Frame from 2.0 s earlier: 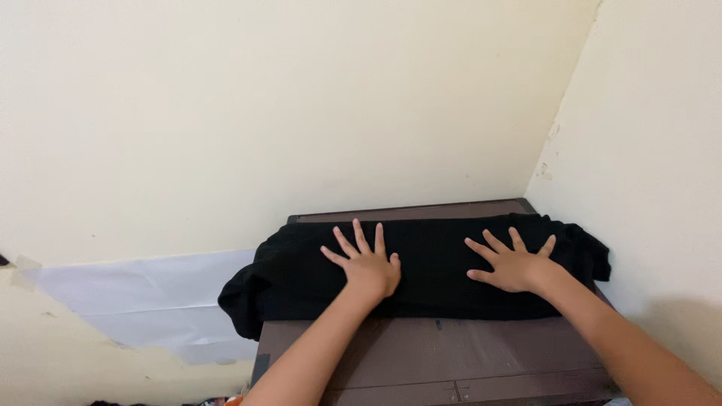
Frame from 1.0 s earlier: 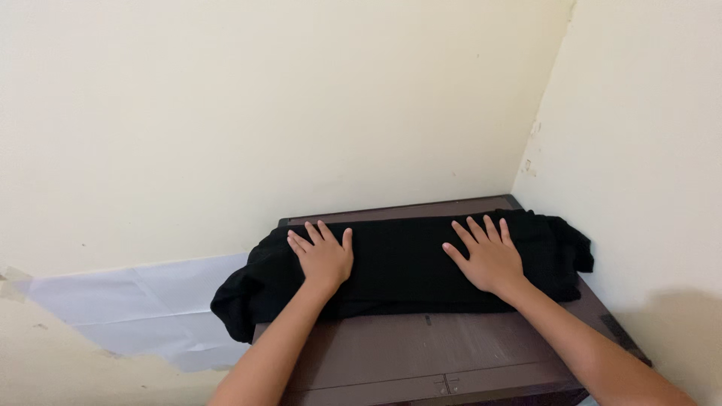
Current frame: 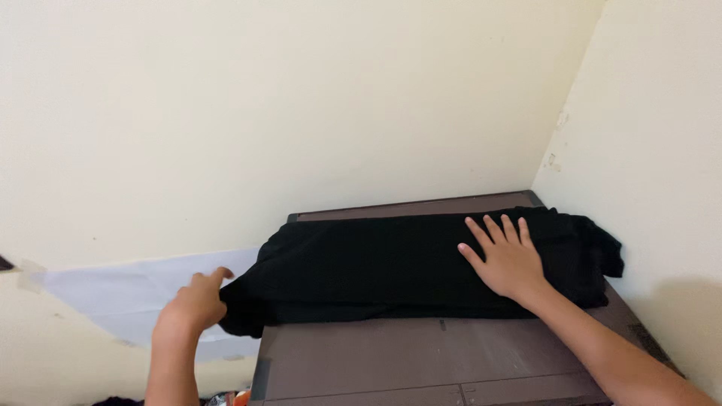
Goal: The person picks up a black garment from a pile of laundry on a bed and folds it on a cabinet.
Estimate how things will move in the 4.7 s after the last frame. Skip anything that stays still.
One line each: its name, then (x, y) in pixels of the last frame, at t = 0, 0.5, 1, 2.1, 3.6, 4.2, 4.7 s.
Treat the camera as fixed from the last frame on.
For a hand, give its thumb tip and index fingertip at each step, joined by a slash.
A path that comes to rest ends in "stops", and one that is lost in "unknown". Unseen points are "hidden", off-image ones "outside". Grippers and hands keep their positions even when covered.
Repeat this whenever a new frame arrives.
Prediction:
black garment: (417, 267) (418, 269) (418, 269) (398, 273) (377, 286) (375, 282) (401, 282)
left hand: (216, 296)/(233, 266) (437, 264)/(432, 232) (428, 267)/(425, 233) (476, 284)/(477, 249) (490, 277)/(467, 228) (465, 278)/(445, 238) (494, 273)/(465, 237)
right hand: (463, 250)/(471, 220) (463, 249)/(468, 220) (524, 227)/(532, 205) (538, 239)/(562, 232) (500, 200)/(483, 202) (491, 230)/(497, 204) (512, 239)/(506, 205)

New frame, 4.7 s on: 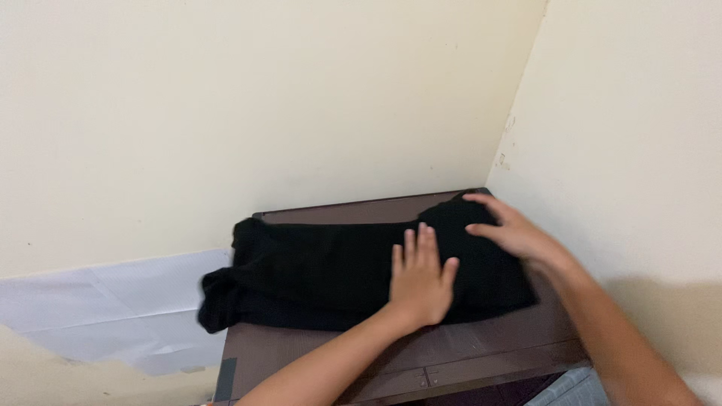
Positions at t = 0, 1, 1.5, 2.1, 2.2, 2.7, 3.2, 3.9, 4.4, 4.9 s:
black garment: (367, 273) (395, 276) (383, 275) (382, 273) (382, 273) (431, 262) (378, 261) (399, 267) (402, 263) (400, 258)
left hand: (453, 261)/(426, 229) (414, 193)/(410, 194) (443, 261)/(410, 227) (431, 264)/(402, 233) (431, 263)/(402, 233) (438, 205)/(412, 223) (358, 190)/(338, 182) (391, 228)/(389, 198) (380, 238)/(384, 212) (379, 232)/(383, 207)
right hand: (468, 229)/(463, 198) (441, 238)/(429, 215) (429, 234)/(412, 215) (449, 235)/(457, 214) (444, 238)/(458, 216) (449, 218)/(453, 189) (338, 287)/(361, 223) (407, 223)/(409, 206) (392, 256)/(398, 219) (408, 235)/(424, 212)

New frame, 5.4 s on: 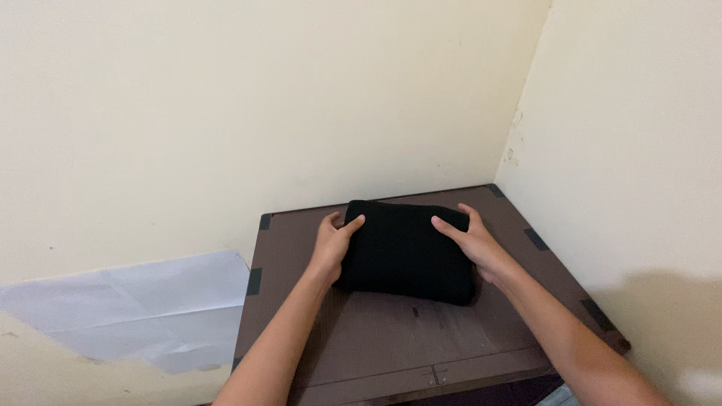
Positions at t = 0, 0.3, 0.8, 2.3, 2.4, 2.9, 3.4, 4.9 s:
black garment: (406, 251) (408, 228) stops
left hand: (362, 218)/(337, 216) (365, 218)/(347, 196) (352, 270)/(373, 235) (425, 208)/(414, 188) (425, 208)/(415, 188) (424, 208)/(414, 188) (427, 210)/(416, 189) (368, 199)/(335, 206)
right hand: (434, 220)/(463, 208) (439, 218)/(454, 170) (456, 273)/(457, 250) (471, 235)/(477, 237) (467, 240)/(473, 243) (463, 240)/(476, 250) (460, 251)/(474, 254) (438, 194)/(438, 187)

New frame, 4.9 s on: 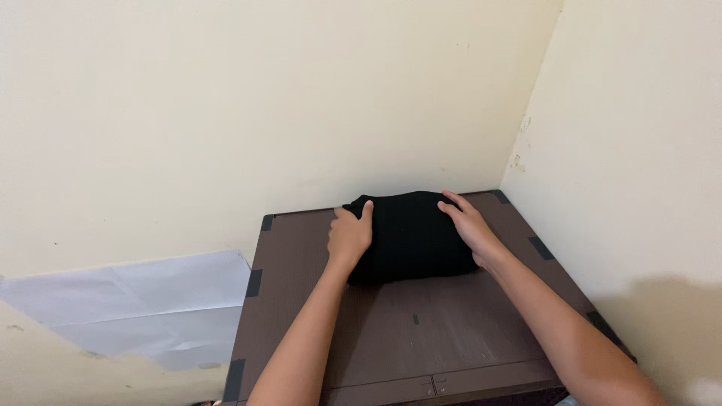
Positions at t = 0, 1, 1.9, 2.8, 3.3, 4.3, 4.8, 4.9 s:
black garment: (410, 238) (411, 232) (416, 263) (419, 250) (440, 208) (413, 244) (416, 256) (415, 256)
left hand: (369, 205)/(336, 212) (352, 184)/(353, 207) (401, 224)/(394, 216) (362, 207)/(358, 219) (399, 188)/(393, 168) (412, 225)/(387, 203) (399, 222)/(386, 206) (398, 222)/(386, 207)
right hand: (440, 203)/(441, 194) (456, 186)/(457, 182) (423, 225)/(421, 212) (403, 298)/(380, 233) (447, 196)/(463, 176) (427, 222)/(426, 209) (407, 224)/(407, 206) (409, 228)/(409, 210)

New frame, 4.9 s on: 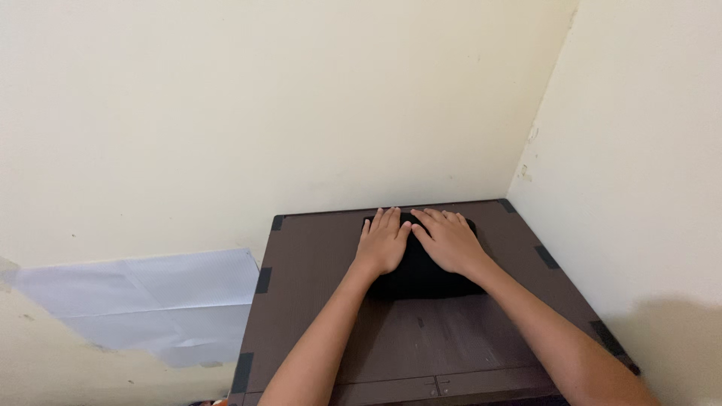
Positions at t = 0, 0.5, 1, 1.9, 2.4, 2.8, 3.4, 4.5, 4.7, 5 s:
black garment: (422, 257) (422, 259) (428, 289) (441, 340) (437, 335) (438, 337) (438, 338) (436, 364) (435, 379) outside
left hand: (407, 223)/(395, 208) (405, 227)/(395, 209) (411, 258)/(398, 237) (373, 346)/(352, 337) (374, 376)/(369, 377) (367, 346)/(353, 370) (430, 292)/(407, 267) (390, 346)/(365, 307) (387, 359)/(364, 314) outside/(361, 343)
right hand: (417, 229)/(418, 212) (418, 235)/(418, 211) (425, 265)/(425, 237) (430, 312)/(419, 274) (427, 313)/(420, 276) (430, 312)/(422, 275) (444, 301)/(450, 268) (503, 349)/(503, 319) (511, 372)/(510, 338) outside/(525, 364)

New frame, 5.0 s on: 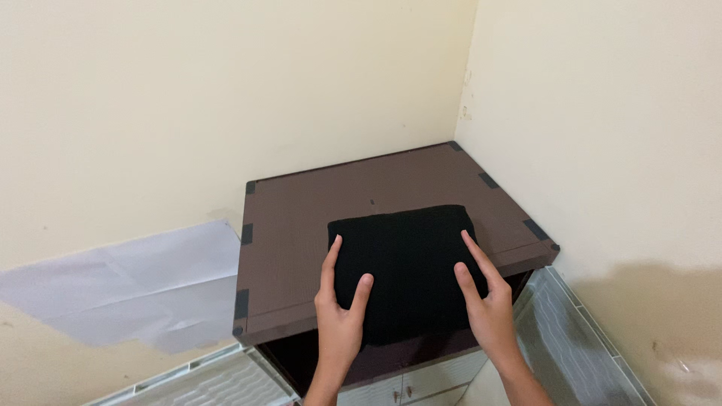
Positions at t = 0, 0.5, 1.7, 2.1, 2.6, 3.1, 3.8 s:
black garment: (403, 274) (442, 342) (427, 403) (433, 403) (433, 348) (432, 353) (430, 343)
left hand: (371, 276)/(339, 241) (405, 342)/(364, 300) (399, 405)/(377, 378) (410, 405)/(389, 375) (412, 341)/(393, 321) (410, 347)/(393, 325) (413, 338)/(390, 316)
right hand: (459, 265)/(465, 236) (504, 325)/(498, 291) (462, 395)/(461, 373) (463, 393)/(465, 370) (457, 336)/(458, 322) (456, 345)/(456, 325) (455, 332)/(456, 313)

